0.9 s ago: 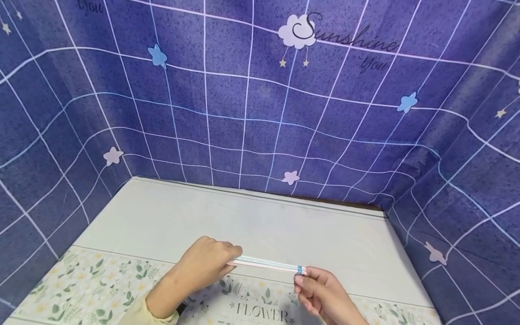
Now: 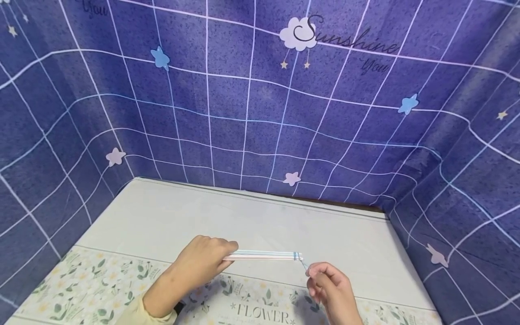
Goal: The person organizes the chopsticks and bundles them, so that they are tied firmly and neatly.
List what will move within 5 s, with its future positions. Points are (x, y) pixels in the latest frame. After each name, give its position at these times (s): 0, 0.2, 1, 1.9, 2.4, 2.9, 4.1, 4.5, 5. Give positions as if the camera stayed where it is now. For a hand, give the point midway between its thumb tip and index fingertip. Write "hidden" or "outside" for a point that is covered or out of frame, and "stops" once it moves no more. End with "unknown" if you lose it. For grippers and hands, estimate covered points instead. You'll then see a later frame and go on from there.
bundle of pastel chopsticks: (258, 255) (257, 254) (257, 256) (257, 259) (258, 261) (262, 271) (263, 262) stops
blue rubber band: (300, 259) (298, 262) (297, 266) (297, 266) (297, 266) (300, 277) (303, 266) (303, 270) (302, 271)
left hand: (227, 258) (229, 257) (229, 258) (227, 260) (228, 264) (231, 271) (232, 265) stops
right hand: (303, 273) (298, 281) (296, 291) (300, 280) (292, 276) (290, 277) (299, 283) (300, 286) (299, 273)

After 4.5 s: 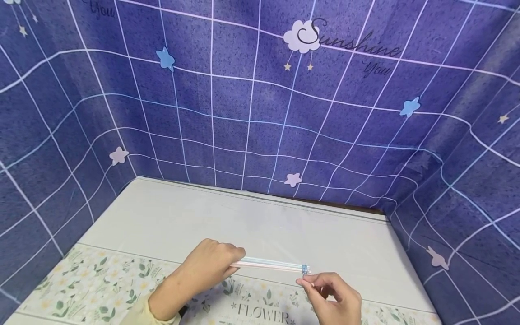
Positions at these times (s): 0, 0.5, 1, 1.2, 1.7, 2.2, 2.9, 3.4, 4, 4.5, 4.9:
bundle of pastel chopsticks: (266, 265) (266, 265) (269, 270) (273, 271) (274, 268) (274, 263) (276, 269) stops
blue rubber band: (305, 270) (304, 271) (302, 277) (302, 279) (305, 275) (305, 269) (298, 274) (295, 269) (292, 272) stops
right hand: (301, 286) (301, 273) (294, 277) (289, 277) (302, 277) (299, 271) (288, 268) (291, 270) (277, 270) (287, 273) (285, 270)

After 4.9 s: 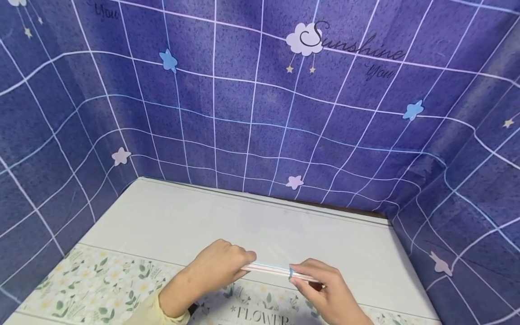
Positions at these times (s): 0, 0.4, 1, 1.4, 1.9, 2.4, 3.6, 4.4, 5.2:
bundle of pastel chopsticks: (277, 271) (278, 276) (275, 278) (275, 276) (275, 280) (276, 282) (276, 284) (273, 284) (273, 279)
blue rubber band: (291, 273) (289, 279) (284, 278) (284, 278) (281, 281) (281, 283) (276, 284) (273, 283) (273, 278)
left hand: (242, 268) (247, 272) (244, 275) (244, 273) (248, 276) (250, 280) (251, 283) (260, 284) (255, 278)
right hand: (285, 274) (274, 275) (280, 282) (278, 279) (268, 276) (275, 286) (268, 282) (262, 282) (284, 279)

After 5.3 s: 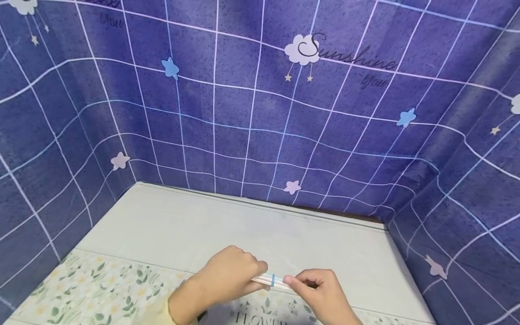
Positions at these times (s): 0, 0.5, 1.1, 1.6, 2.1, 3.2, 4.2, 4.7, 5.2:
bundle of pastel chopsticks: (272, 281) (280, 273) (279, 278) (274, 274) (276, 275) (270, 280) (264, 292) stops
blue rubber band: (273, 281) (282, 274) (283, 278) (275, 275) (277, 276) (272, 280) (264, 291) stops
left hand: (257, 282) (253, 233) (252, 228) (247, 220) (257, 266) (251, 283) (238, 292) stops
right hand: (283, 284) (294, 277) (300, 272) (280, 281) (282, 280) (278, 287) (278, 299) stops

